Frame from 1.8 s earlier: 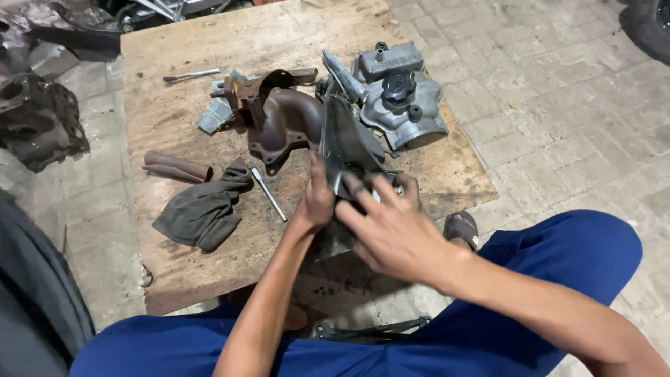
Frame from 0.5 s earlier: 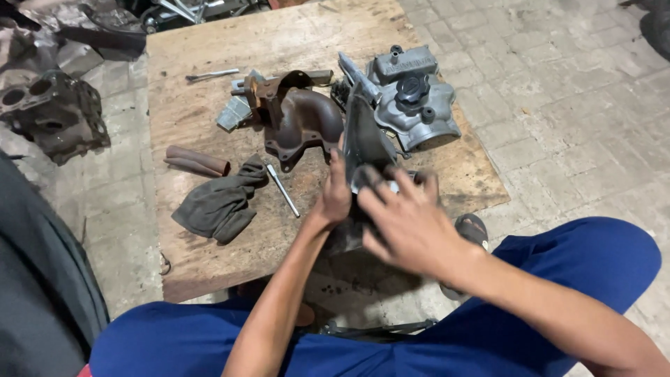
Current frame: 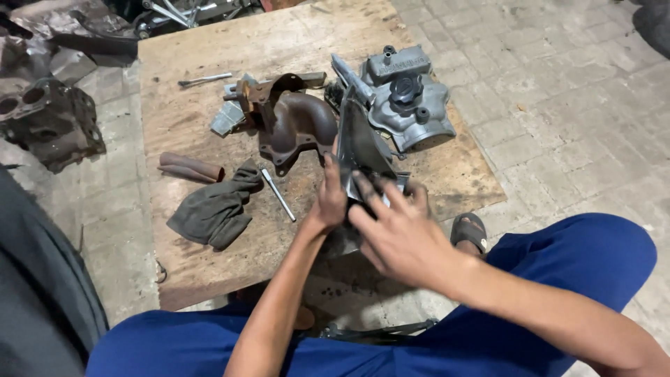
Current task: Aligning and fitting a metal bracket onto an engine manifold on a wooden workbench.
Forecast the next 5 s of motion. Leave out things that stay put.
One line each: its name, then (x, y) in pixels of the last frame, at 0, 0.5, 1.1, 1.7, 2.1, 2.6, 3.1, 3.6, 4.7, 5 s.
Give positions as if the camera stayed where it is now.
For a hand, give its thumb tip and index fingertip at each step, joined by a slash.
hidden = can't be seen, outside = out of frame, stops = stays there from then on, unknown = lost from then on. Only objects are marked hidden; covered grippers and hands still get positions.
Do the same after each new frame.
triangular metal mounting bracket: (362, 157) (358, 158) (359, 156) (360, 156) (359, 155) (368, 162) (363, 155) (372, 158) (341, 165) (347, 173)
small dark sandpaper piece: (359, 179) (358, 198) (356, 187) (358, 176) (360, 177) (361, 203) (370, 180) (372, 188) (419, 178) (386, 194)
left hand: (328, 154)/(352, 126) (319, 162)/(364, 147) (322, 162)/(363, 170) (325, 160)/(363, 142) (327, 162)/(358, 153) (334, 160)/(359, 125) (327, 157)/(353, 129) (342, 162)/(374, 133) (324, 180)/(301, 157) (330, 188)/(300, 166)
right hand: (367, 238)/(362, 217) (362, 265)/(360, 238) (364, 249)/(352, 224) (367, 230)/(360, 203) (368, 245)/(360, 220) (375, 266)/(362, 246) (366, 237)/(364, 212) (381, 240)/(358, 216) (425, 185)/(412, 181) (392, 203)/(388, 194)

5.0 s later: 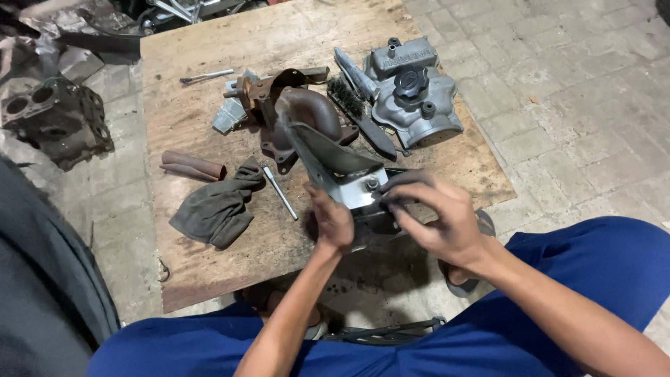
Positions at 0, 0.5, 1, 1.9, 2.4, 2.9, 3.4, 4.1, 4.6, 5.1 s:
small dark sandpaper piece: (384, 195) (352, 205) (367, 200) (363, 179) (366, 196) (371, 199) (365, 181) (368, 181) (365, 203) (371, 188)
left hand: (330, 187)/(299, 165) (328, 190)/(307, 169) (364, 186)/(326, 201) (323, 193)/(330, 148) (326, 193)/(319, 147) (336, 197)/(322, 150) (329, 191)/(333, 139) (335, 189)/(333, 141) (324, 192)/(336, 150) (338, 191)/(334, 144)
right hand: (391, 204)/(387, 195) (373, 255)/(353, 225) (367, 254)/(368, 203) (365, 241)/(367, 176) (359, 262)/(370, 191) (363, 259)/(380, 193) (355, 245)/(368, 177) (356, 243)/(370, 180) (356, 269)/(370, 199) (359, 250)/(374, 187)

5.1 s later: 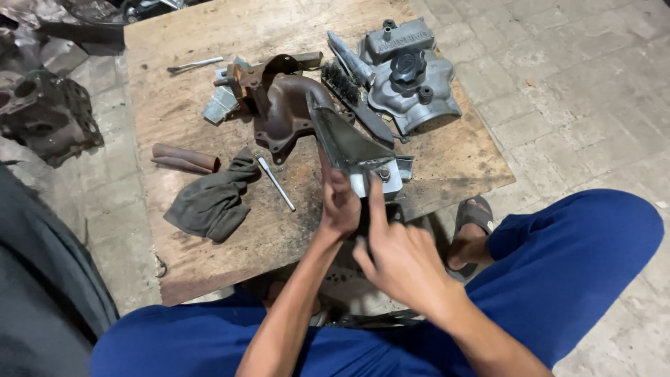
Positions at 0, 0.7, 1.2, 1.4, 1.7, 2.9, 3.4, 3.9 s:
small dark sandpaper piece: (372, 176) (369, 190) (368, 166) (363, 193) (360, 180) (374, 192) (375, 172) (361, 176)
left hand: (338, 180)/(332, 132) (332, 179)/(333, 130) (332, 173)/(326, 130) (328, 174)/(333, 132) (330, 179)/(359, 164) (339, 175)/(336, 127) (347, 173)/(340, 128) (335, 176)/(339, 133)
right hand: (361, 240)/(375, 175) (362, 252)/(377, 185) (355, 231)/(373, 162) (356, 258)/(372, 191) (359, 249)/(367, 178) (366, 259)/(382, 190) (363, 235)/(378, 171) (358, 243)/(367, 176)

